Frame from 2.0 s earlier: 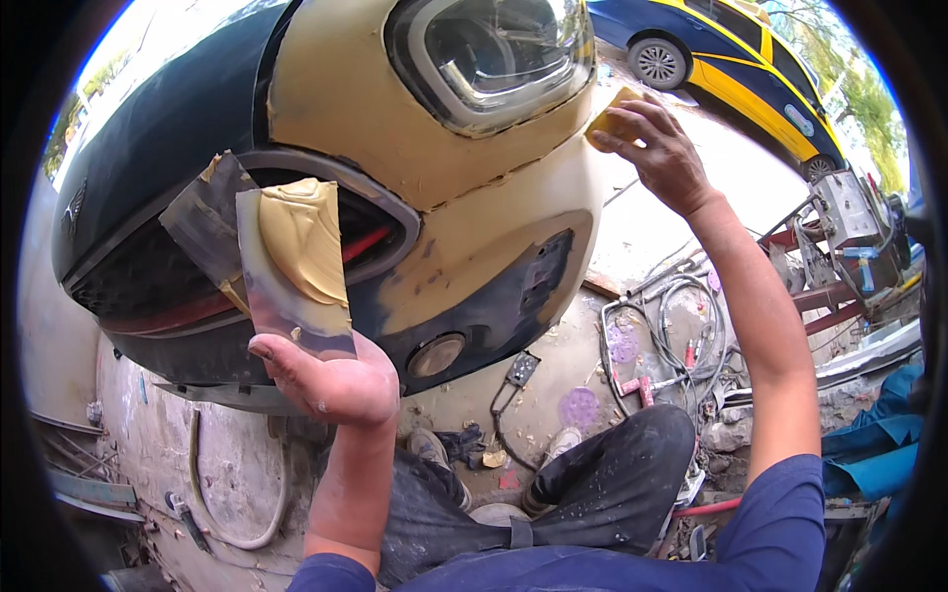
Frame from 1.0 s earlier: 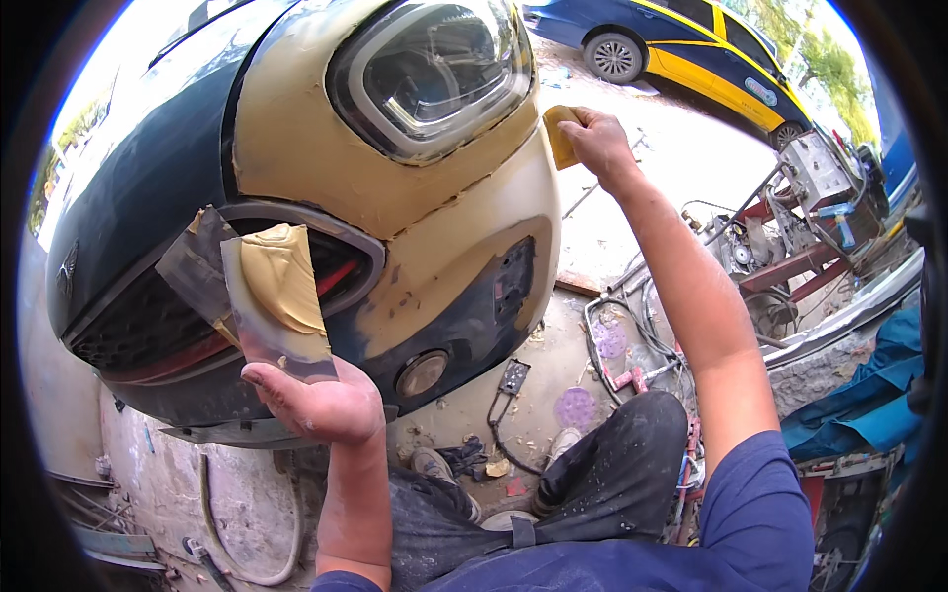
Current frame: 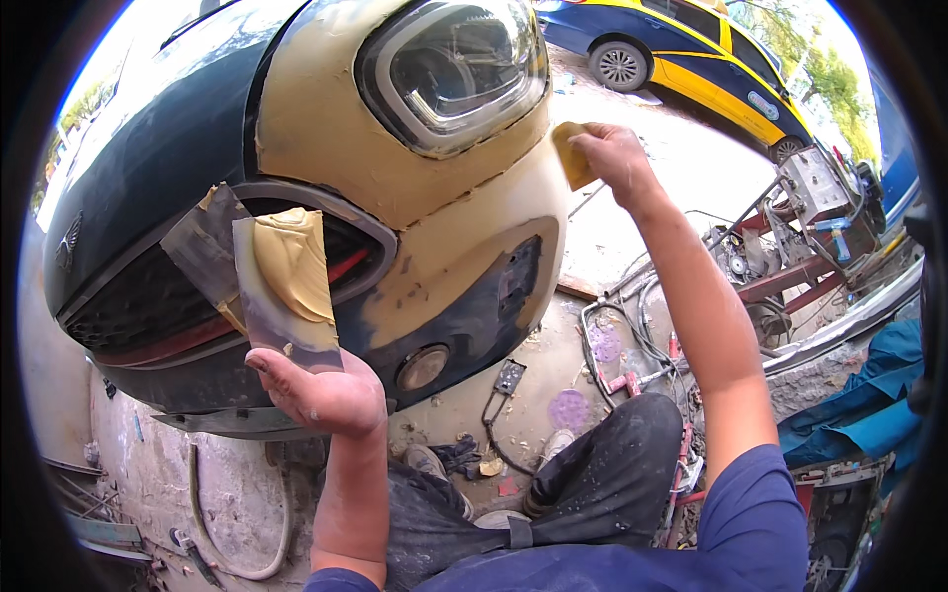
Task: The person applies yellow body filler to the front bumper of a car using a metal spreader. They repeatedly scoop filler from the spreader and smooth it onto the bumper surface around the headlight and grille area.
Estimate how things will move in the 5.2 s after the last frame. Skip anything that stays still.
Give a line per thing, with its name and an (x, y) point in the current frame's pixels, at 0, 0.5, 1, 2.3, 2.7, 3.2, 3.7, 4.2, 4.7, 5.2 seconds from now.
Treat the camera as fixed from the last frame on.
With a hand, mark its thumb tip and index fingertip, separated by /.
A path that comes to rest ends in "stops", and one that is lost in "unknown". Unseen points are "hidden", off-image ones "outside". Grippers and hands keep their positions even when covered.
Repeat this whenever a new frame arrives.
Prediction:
small yellow plastic spreader: (573, 155) (553, 145) (570, 160) (469, 222) (441, 244) (445, 258) (510, 231) (506, 211) (521, 187) (462, 186)
right hand: (571, 141)/(561, 137) (550, 130)/(546, 135) (569, 145)/(562, 144) (480, 206)/(472, 203) (449, 229)/(440, 225) (460, 239)/(440, 228) (521, 215)/(510, 204) (520, 195)/(512, 184) (529, 192)/(526, 166) (455, 200)/(464, 166)

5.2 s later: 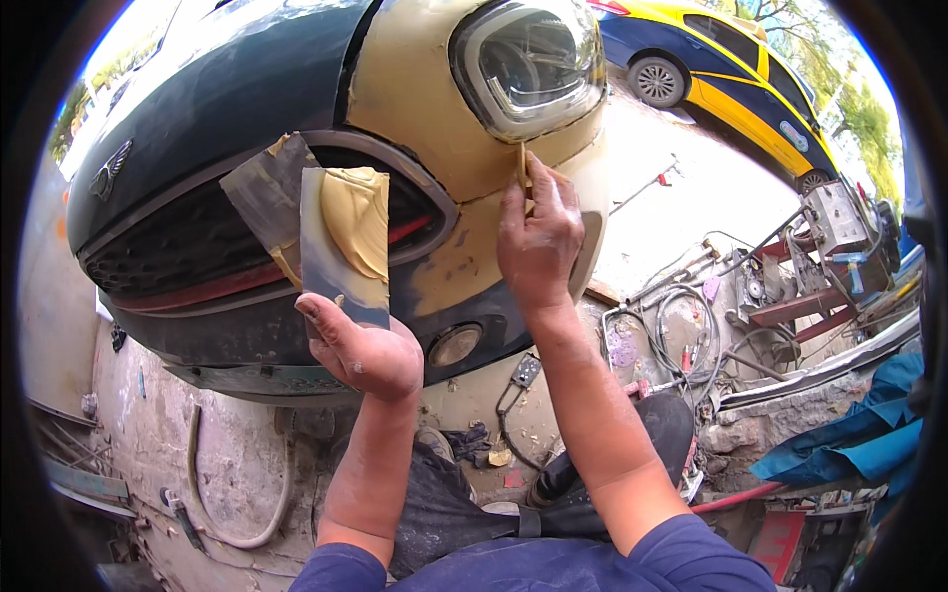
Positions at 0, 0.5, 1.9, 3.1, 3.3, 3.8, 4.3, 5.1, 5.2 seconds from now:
pair of metal spreaders with yellow filler: (318, 231) (315, 230) (312, 233) (322, 232) (321, 233) (346, 234) (483, 252) (541, 278) (525, 276)
small yellow plastic spreader: (523, 172) (533, 192) (538, 192) (495, 243) (539, 245) (507, 235) (624, 306) (580, 337) (574, 343)
left hand: (348, 292)/(298, 275) (335, 300)/(293, 286) (340, 296)/(294, 289) (329, 307)/(303, 273) (340, 303)/(304, 277) (372, 298)/(339, 304) (456, 323)/(462, 282) (527, 340)/(532, 319) (508, 337)/(501, 313)
right hand: (515, 184)/(526, 155) (538, 194)/(549, 170) (541, 198)/(543, 173) (514, 248)/(501, 226) (557, 248)/(550, 227) (534, 260)/(518, 232) (644, 297)/(633, 278) (584, 365)/(587, 339) (580, 370)/(579, 346)

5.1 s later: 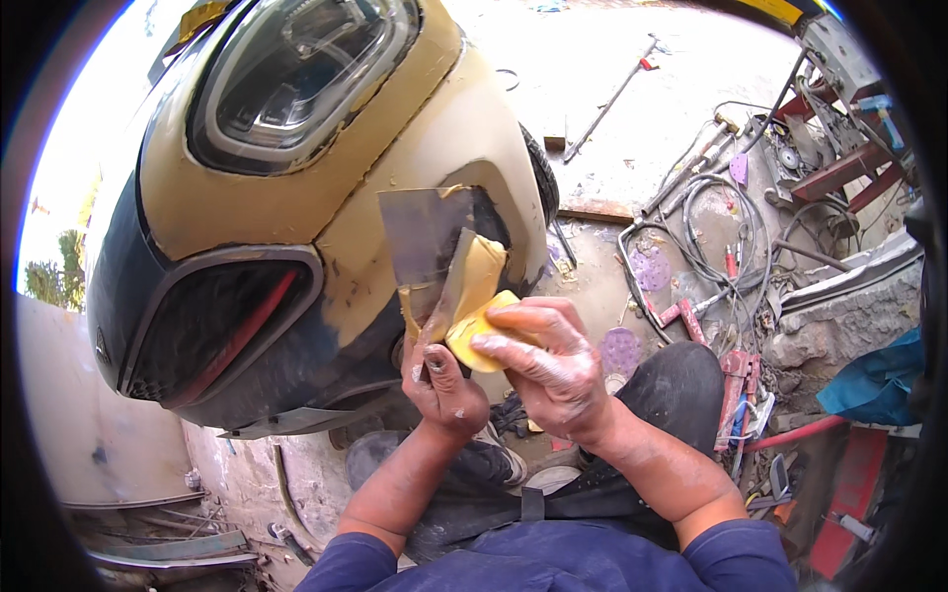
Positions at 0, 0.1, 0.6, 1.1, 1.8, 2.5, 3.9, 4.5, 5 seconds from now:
pair of metal spreaders with yellow filler: (440, 266) (433, 266) (350, 259) (329, 260) (337, 256) (331, 246) (347, 226) (327, 235) (338, 230)
small yellow plastic spreader: (484, 332) (484, 338) (574, 187) (498, 81) (505, 166) (504, 87) (511, 214) (526, 150) (540, 137)
left hand: (432, 348)/(454, 311) (422, 344)/(427, 312) (383, 317)/(338, 332) (364, 318)/(326, 323) (379, 309)/(323, 312) (383, 304)/(320, 323) (388, 284)/(328, 298) (383, 288)/(325, 296) (375, 305)/(340, 271)
right hand: (509, 358)/(482, 338) (509, 362)/(481, 345) (584, 192)/(568, 171) (511, 85)/(496, 75) (528, 181)/(505, 158) (518, 97)/(498, 84) (522, 227)/(513, 200) (528, 156)/(526, 136) (545, 136)/(540, 123)

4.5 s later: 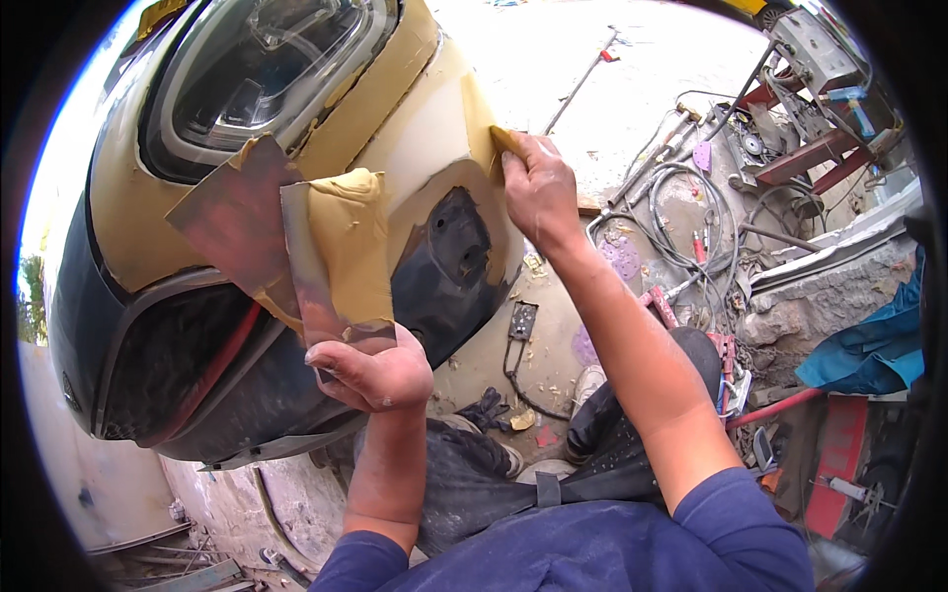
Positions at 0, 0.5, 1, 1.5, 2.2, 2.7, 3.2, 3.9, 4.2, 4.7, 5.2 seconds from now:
pair of metal spreaders with yellow filler: (302, 249) (314, 242) (311, 246) (300, 246) (303, 247) (317, 243) (288, 258) (307, 245) (306, 247) (299, 237) (309, 231)
small yellow plastic spreader: (505, 147) (519, 133) (547, 198) (523, 197) (533, 192) (468, 245) (531, 213) (553, 231) (532, 254) (522, 218) (540, 252)
left hand: (367, 304)/(308, 321) (363, 324)/(317, 288) (369, 327)/(320, 294) (367, 331)/(313, 302) (336, 336)/(322, 293) (361, 337)/(328, 290) (333, 342)/(307, 305) (345, 309)/(304, 332) (348, 311)/(291, 319) (351, 306)/(288, 312) (356, 302)/(288, 306)
right hand: (508, 152)/(504, 132) (525, 131)/(517, 118) (543, 198)/(533, 179) (522, 208)/(520, 182) (531, 191)/(522, 174) (487, 242)/(478, 219) (532, 201)/(521, 199) (556, 214)/(547, 211) (536, 241)/(524, 242) (527, 205)/(518, 204) (546, 240)/(535, 238)

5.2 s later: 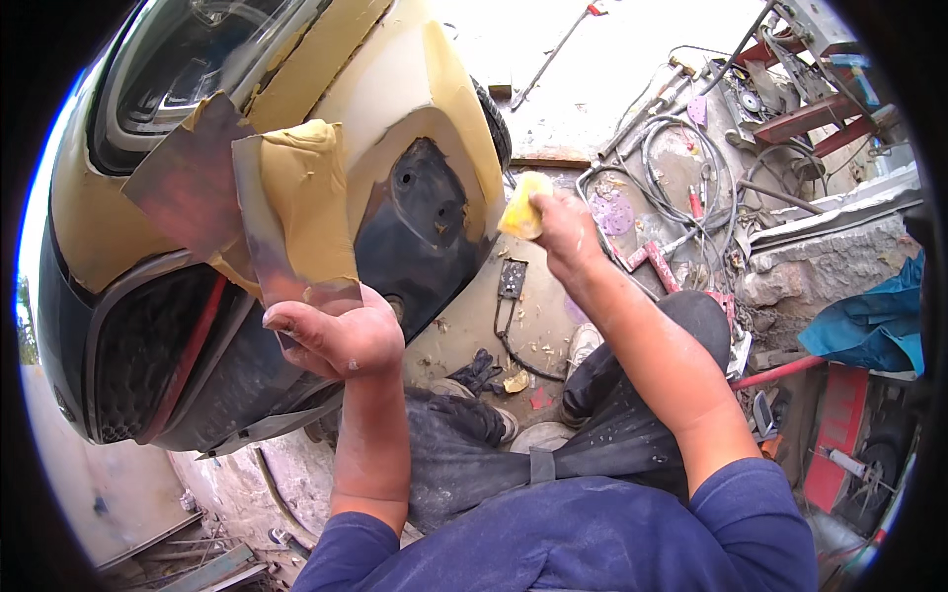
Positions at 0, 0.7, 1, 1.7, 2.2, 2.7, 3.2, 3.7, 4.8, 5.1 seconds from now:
pair of metal spreaders with yellow filler: (262, 201) (259, 198) (272, 203) (263, 201) (281, 192) (272, 194) (282, 191) (271, 197) (256, 230) (257, 220)
small yellow plastic spreader: (524, 206) (504, 180) (522, 202) (504, 207) (510, 243) (503, 198) (517, 219) (504, 196) (484, 197) (481, 242)
left hand: (317, 272)/(245, 284) (324, 270)/(247, 285) (329, 270)/(251, 285) (333, 269)/(251, 287) (330, 286)/(275, 273) (337, 269)/(270, 302) (334, 258)/(274, 274) (329, 266)/(254, 288) (311, 285)/(251, 301) (294, 301)/(304, 292)
right hand: (530, 193)/(518, 191) (512, 162)/(505, 159) (529, 187)/(526, 183) (511, 189)/(505, 190) (515, 230)/(509, 230) (509, 184)/(502, 184) (524, 201)/(517, 198) (510, 182)/(506, 182) (511, 213)/(479, 186) (501, 253)/(480, 233)

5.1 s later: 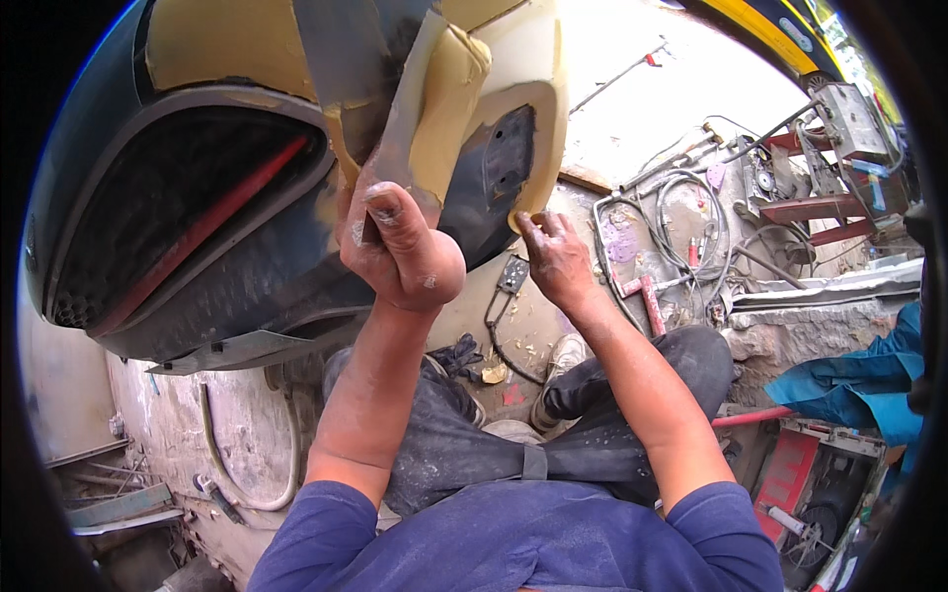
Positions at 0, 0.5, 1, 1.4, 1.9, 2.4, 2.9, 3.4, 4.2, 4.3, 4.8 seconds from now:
pair of metal spreaders with yellow filler: (390, 96) (457, 99) (475, 101) (360, 98) (349, 94) (349, 98) (345, 90) (337, 94) (340, 93) (328, 94) (341, 89)
small yellow plastic spreader: (520, 222) (583, 157) (511, 212) (559, 134) (551, 115) (550, 172) (551, 145) (544, 154) (522, 215) (555, 153) (560, 142)
left hand: (393, 188)/(396, 187) (431, 177)/(450, 137) (454, 196)/(464, 146) (352, 198)/(380, 161) (337, 197)/(365, 131) (344, 201)/(362, 173) (334, 194)/(367, 167) (348, 187)/(322, 147) (321, 186)/(361, 185) (314, 188)/(357, 179) (327, 182)/(367, 180)
right hand: (535, 238)/(522, 214) (604, 185)/(591, 144) (545, 235)/(518, 204) (591, 159)/(562, 124) (576, 142)/(551, 106) (563, 197)/(547, 164) (581, 168)/(554, 139) (567, 178)/(547, 140) (539, 219)/(526, 201) (571, 169)/(557, 149) (579, 159)/(557, 136)

